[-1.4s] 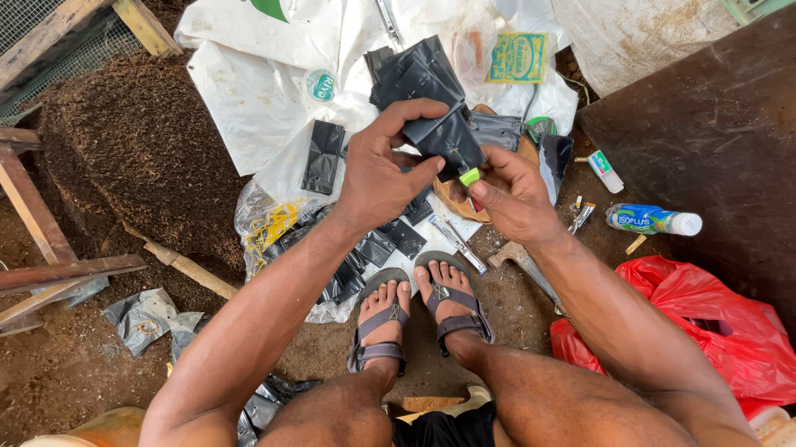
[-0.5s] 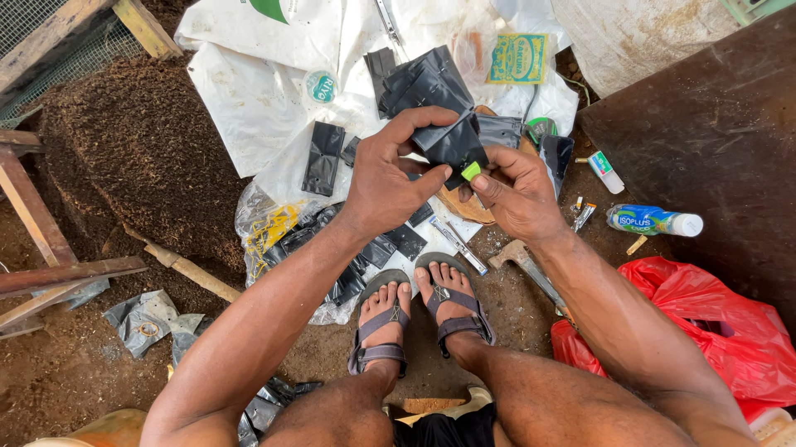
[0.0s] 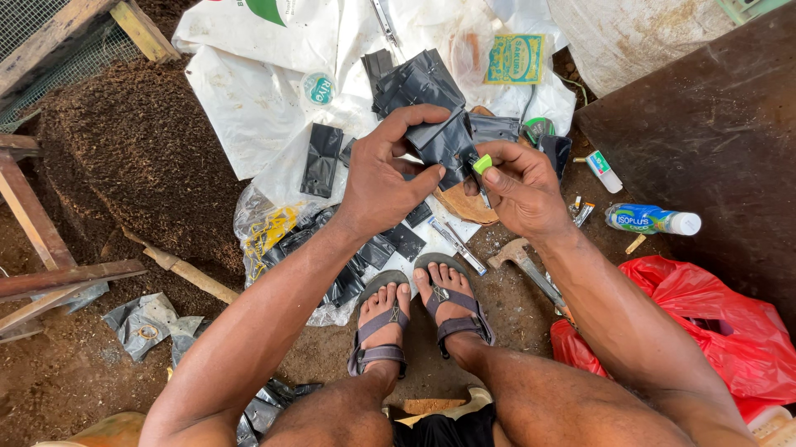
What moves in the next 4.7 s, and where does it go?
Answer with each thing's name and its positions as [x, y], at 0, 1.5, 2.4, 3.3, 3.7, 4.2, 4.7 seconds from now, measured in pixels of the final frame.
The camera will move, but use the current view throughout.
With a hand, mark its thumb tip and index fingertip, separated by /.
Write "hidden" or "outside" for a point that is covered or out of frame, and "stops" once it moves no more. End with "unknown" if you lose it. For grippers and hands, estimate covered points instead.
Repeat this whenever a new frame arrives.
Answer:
stack of black plastic seedling bags: [429, 119] [433, 124] [418, 131] [421, 119] [413, 110] [424, 106] [427, 109]
green-tipped metal stapler: [481, 169] [492, 175] [495, 180] [500, 169] [461, 182] [464, 172] [463, 170]
left hand: [439, 169]/[443, 113] [419, 164]/[442, 113] [404, 124]/[400, 79] [432, 145]/[419, 94] [431, 143]/[412, 89] [440, 146]/[428, 91] [445, 146]/[433, 91]
right hand: [490, 173]/[475, 155] [467, 198]/[453, 158] [461, 166]/[472, 160] [466, 174]/[466, 161] [475, 175]/[449, 170] [472, 177]/[451, 159] [468, 176]/[454, 159]

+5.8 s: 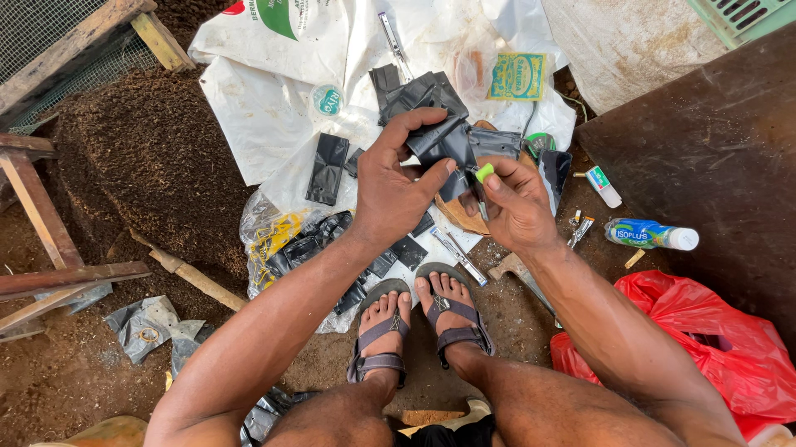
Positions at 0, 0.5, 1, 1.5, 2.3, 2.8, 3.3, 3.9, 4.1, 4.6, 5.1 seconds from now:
stack of black plastic seedling bags: [433, 130] [441, 125] [441, 128] [447, 141] [453, 166] [449, 147] [434, 127] [426, 118] [432, 119] [437, 121] [434, 126]
green-tipped metal stapler: [483, 181] [465, 193] [459, 189] [513, 168] [510, 173] [515, 175] [501, 166] [471, 183] [473, 182] stops
left hand: [453, 163]/[442, 113] [458, 160]/[444, 113] [456, 162]/[445, 116] [441, 149]/[446, 142] [429, 148]/[444, 135] [445, 155]/[454, 135] [446, 156]/[440, 119] [440, 153]/[428, 108] [446, 159]/[437, 113] stops
right hand: [494, 179]/[473, 169] [474, 193]/[459, 189] [463, 191]/[454, 179] [471, 181]/[483, 152] [465, 193]/[482, 178] [488, 169]/[497, 160] [492, 175]/[482, 160] [487, 185]/[465, 171] [488, 183]/[462, 173] [485, 179]/[462, 165] [492, 176]/[468, 169]

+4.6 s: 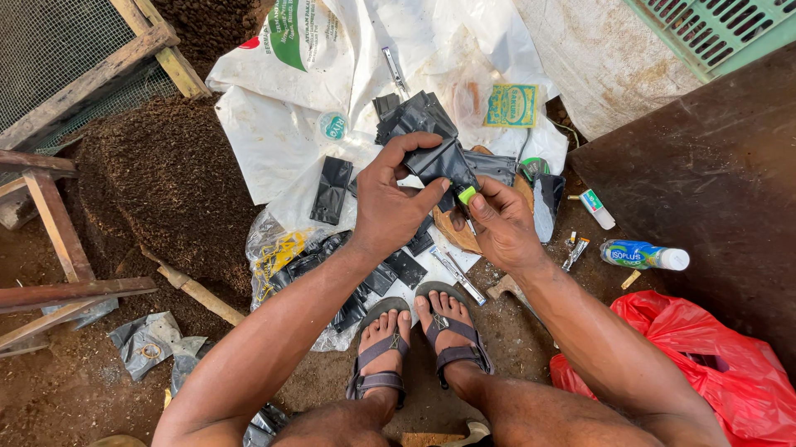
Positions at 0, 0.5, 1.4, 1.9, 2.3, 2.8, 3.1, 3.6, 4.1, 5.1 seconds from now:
stack of black plastic seedling bags: [430, 145] [428, 150] [428, 152] [430, 151] [431, 154] [432, 161] [429, 171] [447, 181] [439, 173] [421, 146]
green-tipped metal stapler: [466, 199] [471, 199] [477, 198] [458, 207] [456, 207] [496, 181] [492, 191] [498, 186] [502, 185] [466, 207]
left hand: [442, 183]/[436, 142] [442, 183]/[432, 139] [442, 181]/[431, 140] [444, 180]/[434, 141] [443, 185]/[434, 146] [430, 163]/[436, 171] [412, 164]/[392, 118] [412, 163]/[432, 158] [424, 169]/[438, 158] [438, 182]/[427, 131]
right hand: [478, 198]/[457, 186] [484, 196]/[462, 190] [491, 192]/[467, 184] [469, 203]/[455, 204] [462, 204]/[451, 201] [458, 202]/[475, 180] [459, 201]/[469, 193] [458, 198]/[467, 190] [470, 190]/[473, 189] [479, 203]/[458, 199]

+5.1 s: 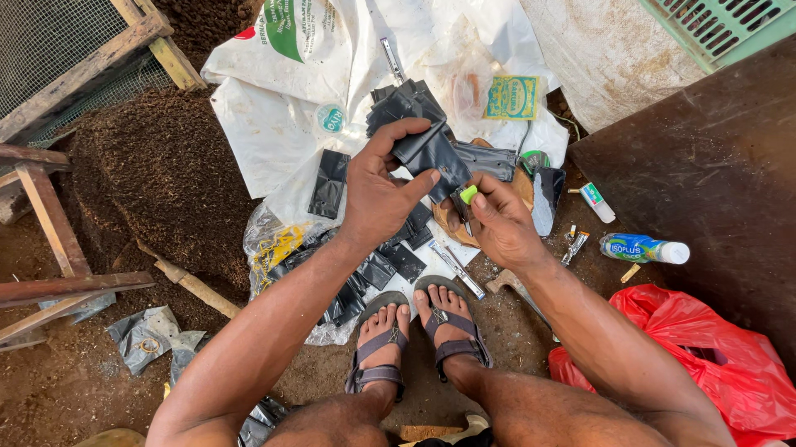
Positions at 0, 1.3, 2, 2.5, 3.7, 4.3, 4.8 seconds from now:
stack of black plastic seedling bags: [420, 138] [428, 148] [426, 149] [420, 148] [409, 165] [410, 167] [406, 158]
green-tipped metal stapler: [466, 200] [467, 192] [474, 188] [474, 187] [480, 234] stops
blue-tipped metal stapler: [456, 269] [456, 269] [456, 269] [456, 269] [456, 269] [446, 255] [444, 257]
left hand: [438, 174]/[427, 122] [440, 183]/[433, 132] [437, 185]/[431, 132] [434, 181]/[425, 131] [422, 193]/[411, 149] [423, 191]/[412, 148] [419, 186]/[406, 139]
right hand: [479, 196]/[458, 191] [477, 190]/[456, 185] [487, 183]/[470, 177] [481, 184]/[468, 176] [468, 299]/[475, 277] [447, 270]/[452, 251] [448, 272]/[452, 262]

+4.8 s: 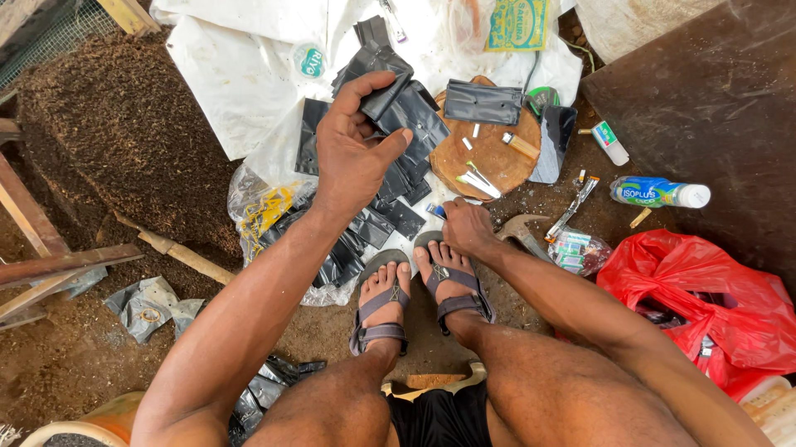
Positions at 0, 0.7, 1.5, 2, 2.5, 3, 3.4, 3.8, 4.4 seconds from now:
stack of black plastic seedling bags: [393, 101] [395, 101] [401, 94] [407, 99] [408, 102] [410, 103] [407, 101] [413, 99] [416, 104]
blue-tipped metal stapler: [440, 212] [459, 165] [453, 155] [457, 157] [456, 154] [455, 153] [454, 160] [422, 177] [414, 174]
left hand: [410, 134]/[392, 76] [412, 138]/[394, 79] [417, 144]/[411, 83] [422, 149]/[418, 87] [422, 149]/[419, 89] [423, 151]/[421, 92] [422, 142]/[416, 90] [424, 139]/[421, 88] [426, 143]/[424, 93]
right hand: [446, 223]/[450, 212] [447, 171]/[456, 162] [468, 169]/[441, 128] [473, 157]/[448, 142] [472, 158]/[449, 141] [469, 156]/[455, 150] [473, 158]/[447, 151] [455, 168]/[433, 162] [445, 167]/[431, 162]

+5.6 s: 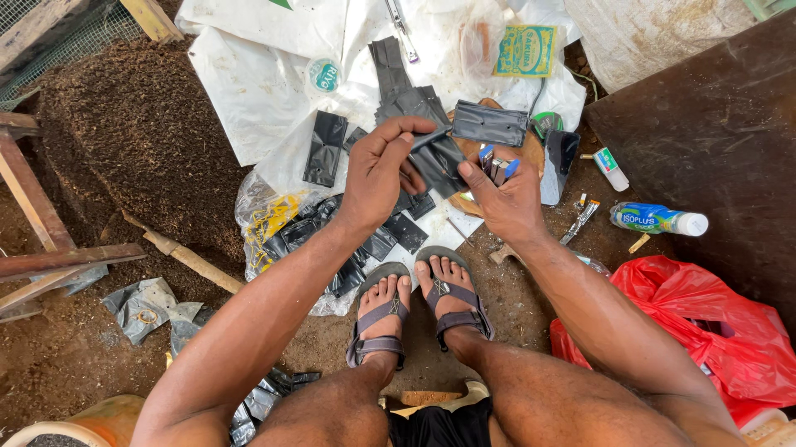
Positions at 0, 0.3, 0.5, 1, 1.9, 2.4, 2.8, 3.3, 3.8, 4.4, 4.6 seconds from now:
stack of black plastic seedling bags: [427, 143] [423, 131] [410, 115] [424, 117] [427, 124] [422, 126] [423, 127] [424, 124] [428, 124] [429, 126] [422, 117]
blue-tipped metal stapler: [496, 168] [495, 174] [469, 182] [464, 180] [461, 175] [471, 173] [470, 172] [464, 188] [451, 191] [447, 195] [485, 175]
left hand: [408, 137]/[430, 129] [431, 154]/[425, 122] [424, 142]/[416, 106] [432, 153]/[428, 116] [437, 155]/[430, 117] [435, 155]/[429, 117] [438, 156]/[431, 119] [433, 148]/[430, 118] [436, 149]/[434, 121] [435, 151]/[432, 122] [431, 161]/[439, 146]
right hand: [461, 167]/[466, 172] [461, 178]/[468, 179] [484, 179]/[452, 159] [470, 180]/[449, 160] [466, 176]/[452, 163] [481, 170]/[463, 156] [480, 167]/[467, 160] [472, 183]/[452, 168] [459, 186]/[444, 173] [453, 195]/[442, 177] [514, 155]/[475, 169]

